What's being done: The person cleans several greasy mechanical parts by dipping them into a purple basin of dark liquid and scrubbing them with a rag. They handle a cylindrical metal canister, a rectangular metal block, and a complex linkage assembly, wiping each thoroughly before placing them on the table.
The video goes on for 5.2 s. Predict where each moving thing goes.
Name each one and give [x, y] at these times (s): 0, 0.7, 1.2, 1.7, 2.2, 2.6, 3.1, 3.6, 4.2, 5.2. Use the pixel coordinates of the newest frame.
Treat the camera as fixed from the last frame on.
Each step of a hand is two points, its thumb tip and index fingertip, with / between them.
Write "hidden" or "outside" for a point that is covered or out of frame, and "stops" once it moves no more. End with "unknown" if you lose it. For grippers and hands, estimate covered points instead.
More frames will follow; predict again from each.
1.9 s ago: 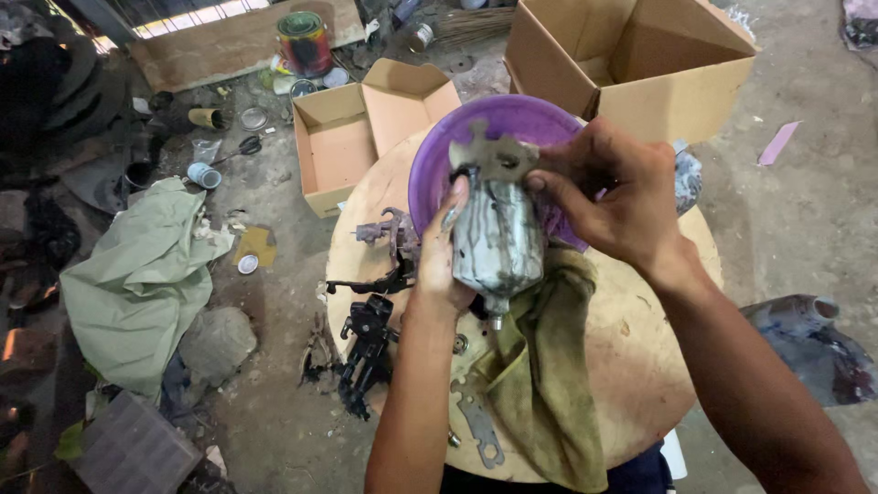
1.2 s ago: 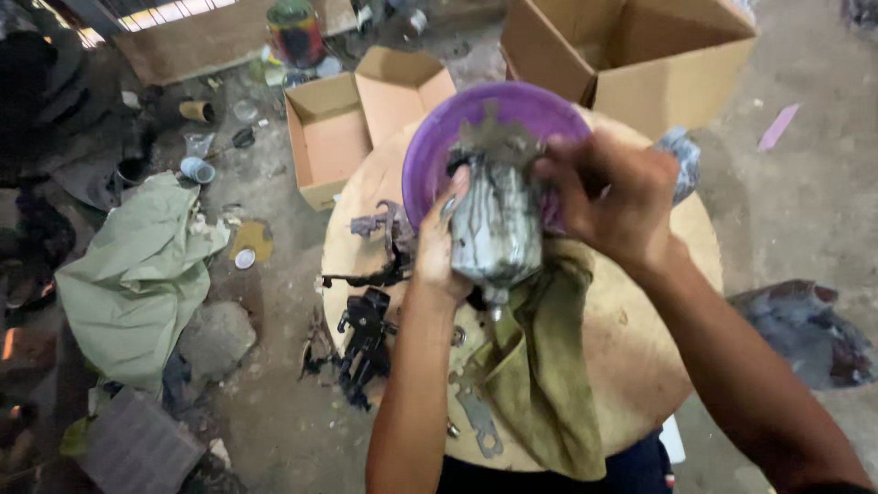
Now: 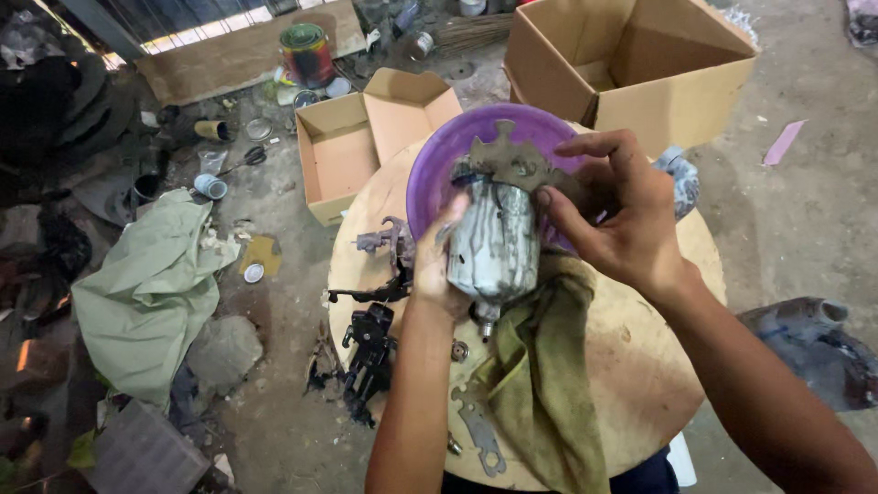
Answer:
cylindrical metal canister: [494, 240] [500, 234] [503, 241] [497, 235] [491, 236] [478, 223] [491, 223] [488, 217] [494, 227] [483, 219]
flat multi-hole metal wrench: [546, 172] [538, 176] [542, 175] [539, 180] [542, 174] [515, 241] [516, 242] [501, 270] [517, 217] [512, 236]
left hand: [456, 200]/[491, 199] [462, 219]/[459, 181] [470, 208]/[486, 189] [454, 211]/[467, 190] [454, 204]/[477, 193] [438, 197]/[486, 200] [456, 211]/[468, 190] [453, 185]/[493, 188] [450, 189]/[482, 193] [438, 189]/[474, 184]
right hand: [546, 192]/[569, 156] [552, 201]/[555, 203] [560, 192]/[556, 194] [562, 216]/[546, 209] [547, 187]/[552, 159] [549, 224]/[529, 204] [559, 227]/[530, 207] [556, 247]/[522, 225] [547, 237]/[522, 211] [551, 223]/[529, 205]

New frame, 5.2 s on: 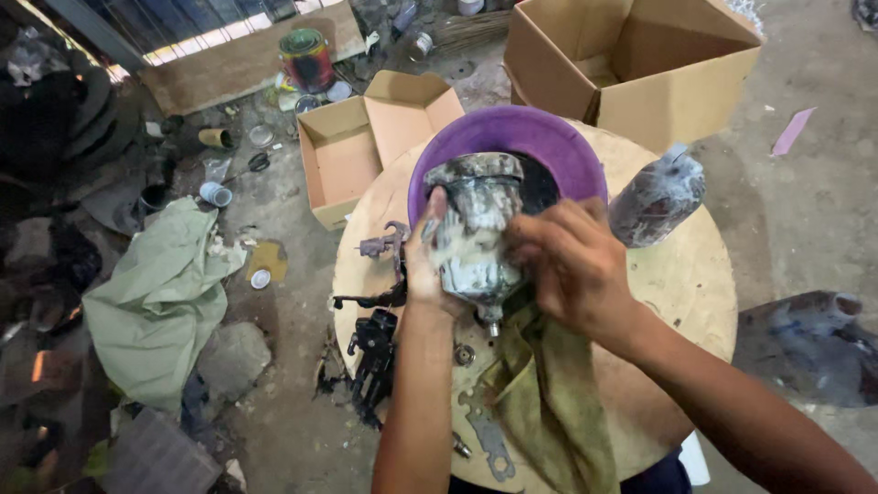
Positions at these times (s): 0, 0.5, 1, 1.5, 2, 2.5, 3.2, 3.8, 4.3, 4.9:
cylindrical metal canister: [477, 229] [476, 230] [491, 245] [486, 224] [482, 223] [475, 229] [484, 234] [486, 229] [481, 224] [476, 226]
flat multi-hole metal wrench: [505, 247] [508, 237] [537, 181] [511, 228] [500, 240] [496, 242] [506, 198] [497, 250] [499, 237] [495, 247]
left hand: [431, 201]/[467, 195] [427, 192]/[481, 189] [444, 209]/[482, 201] [446, 217]/[458, 188] [462, 231]/[449, 186] [430, 203]/[459, 219] [437, 213]/[464, 201] [438, 215]/[462, 195] [449, 224]/[448, 185] [433, 192]/[472, 195]
right hand: [544, 233]/[521, 216] [552, 227]/[520, 207] [541, 193]/[545, 165] [546, 218]/[522, 197] [547, 239]/[519, 208] [545, 239]/[512, 210] [535, 222]/[510, 193] [537, 242]/[508, 210] [539, 239]/[508, 208] [542, 250]/[508, 225]

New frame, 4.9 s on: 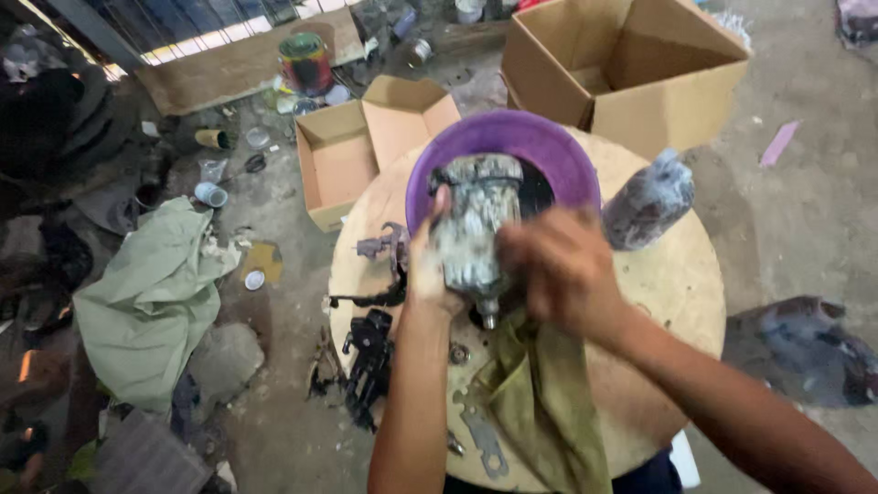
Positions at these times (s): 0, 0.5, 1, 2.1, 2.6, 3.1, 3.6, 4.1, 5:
cylindrical metal canister: [479, 228] [474, 227] [479, 228] [483, 246] [491, 239] [497, 244] [491, 238] [476, 221] [465, 218]
flat multi-hole metal wrench: [499, 248] [498, 268] [509, 258] [518, 190] [505, 186] [517, 192] [532, 198] [675, 306] [703, 341]
olive green rag: [543, 398] [543, 398] [543, 398] [543, 398] [543, 398] [543, 398] [543, 398] [543, 398] [559, 360]
left hand: [437, 194]/[476, 198] [433, 200]/[477, 197] [429, 199]/[474, 191] [432, 211]/[467, 199] [453, 214]/[479, 205] [448, 227]/[466, 204] [448, 216]/[469, 209] [433, 217]/[454, 189] [418, 212]/[440, 188]
right hand: [544, 251]/[512, 226] [549, 252]/[521, 227] [550, 247]/[527, 219] [537, 200]/[536, 178] [542, 197]/[525, 166] [551, 222]/[528, 184] [554, 245]/[535, 225] [678, 311]/[697, 295] [605, 210]/[610, 226]

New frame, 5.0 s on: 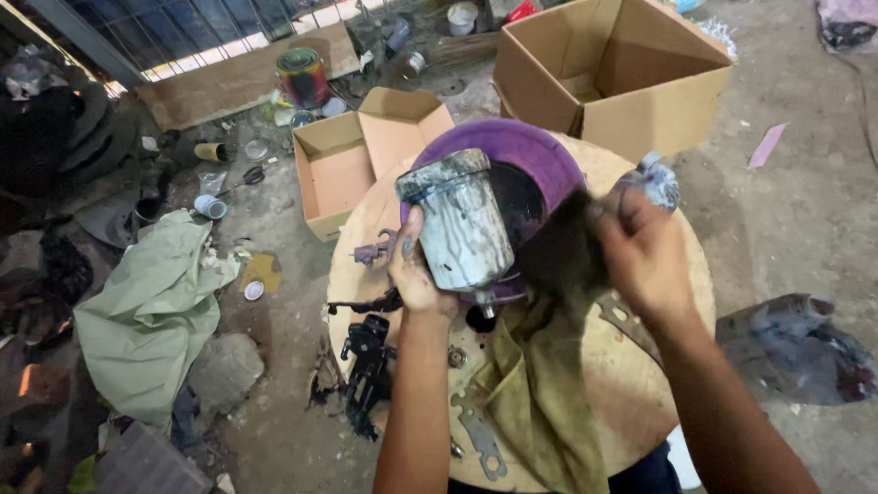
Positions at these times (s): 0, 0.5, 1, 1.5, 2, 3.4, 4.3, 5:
cylindrical metal canister: [458, 222] [458, 223] [479, 216] [474, 220] [490, 218] [529, 221] [506, 224] [509, 237]
olive green rag: [549, 357] [543, 384] [574, 389] [576, 373] [565, 381] [603, 341] [563, 361] [563, 376]
left hand: [413, 217]/[434, 193] [424, 218]/[446, 198] [459, 219]/[450, 188] [434, 224]/[449, 200] [484, 227]/[432, 168] [561, 263]/[494, 175] [516, 230]/[501, 190] [534, 248]/[493, 189]
right hand: [594, 213]/[600, 228] [502, 317]/[498, 280] [492, 275]/[509, 222] [490, 307]/[502, 280] [508, 246]/[526, 189] [507, 247]/[538, 156] [498, 257]/[510, 186] [488, 270]/[516, 217]

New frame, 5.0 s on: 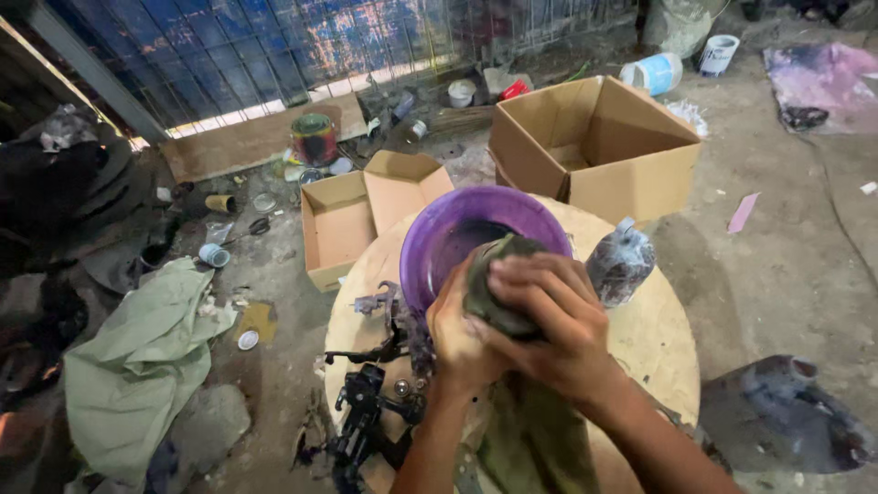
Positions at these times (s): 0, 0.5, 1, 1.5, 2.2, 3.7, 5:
cylindrical metal canister: [497, 291] [503, 281] [507, 284] [504, 286] [499, 287] [504, 286] [466, 262]
olive green rag: [535, 425] [535, 423] [539, 432] [540, 433] [540, 434] [545, 434] [539, 445]
left hand: [520, 302]/[483, 246] [508, 290]/[473, 239] [514, 292]/[486, 243] [512, 294]/[483, 243] [547, 316]/[486, 244] [539, 323]/[479, 251] [466, 290]/[458, 251]
right hand: [477, 321]/[503, 273] [486, 324]/[525, 300] [484, 321]/[510, 290] [485, 322]/[502, 275] [548, 294]/[538, 262] [541, 338]/[537, 296] [487, 338]/[526, 273]

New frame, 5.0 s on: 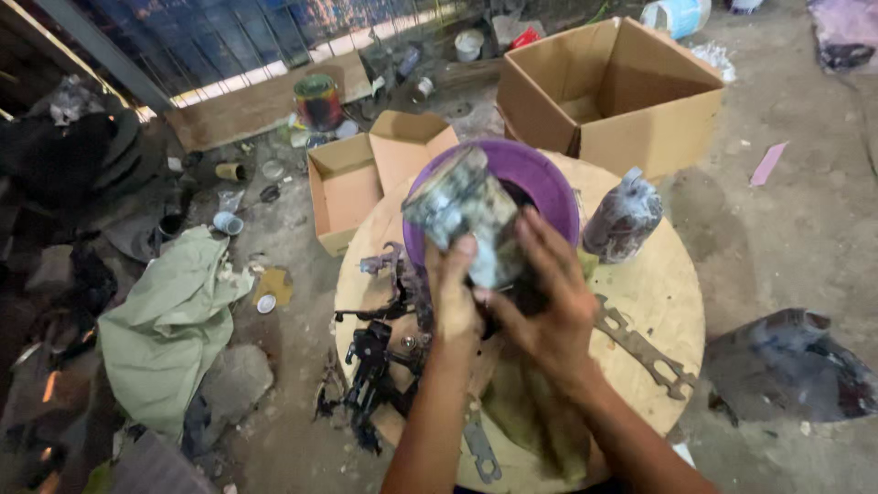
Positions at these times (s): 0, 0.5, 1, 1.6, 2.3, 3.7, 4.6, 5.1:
cylindrical metal canister: [466, 220] [460, 232] [428, 242] [442, 252] [442, 269] [440, 224] [444, 235] [452, 243]
flat multi-hole metal wrench: [642, 349] [642, 349] [642, 349] [642, 349] [642, 349] [609, 334] [448, 250] [485, 266]
olive green rag: [538, 395] [532, 374] [536, 373] [528, 383] [528, 384] [498, 378] stops
left hand: [467, 248]/[460, 211] [455, 236]/[466, 235] [393, 244]/[427, 214] [411, 270]/[428, 232] [448, 278]/[445, 245] [394, 227]/[430, 199] [400, 232]/[452, 212] [415, 239]/[455, 214]
right hand: [487, 294]/[525, 228] [489, 263]/[510, 192] [531, 313]/[504, 281] [529, 274]/[516, 267] [526, 244]/[524, 249] [620, 359]/[632, 336] [502, 253]/[505, 262] [532, 260]/[523, 267]

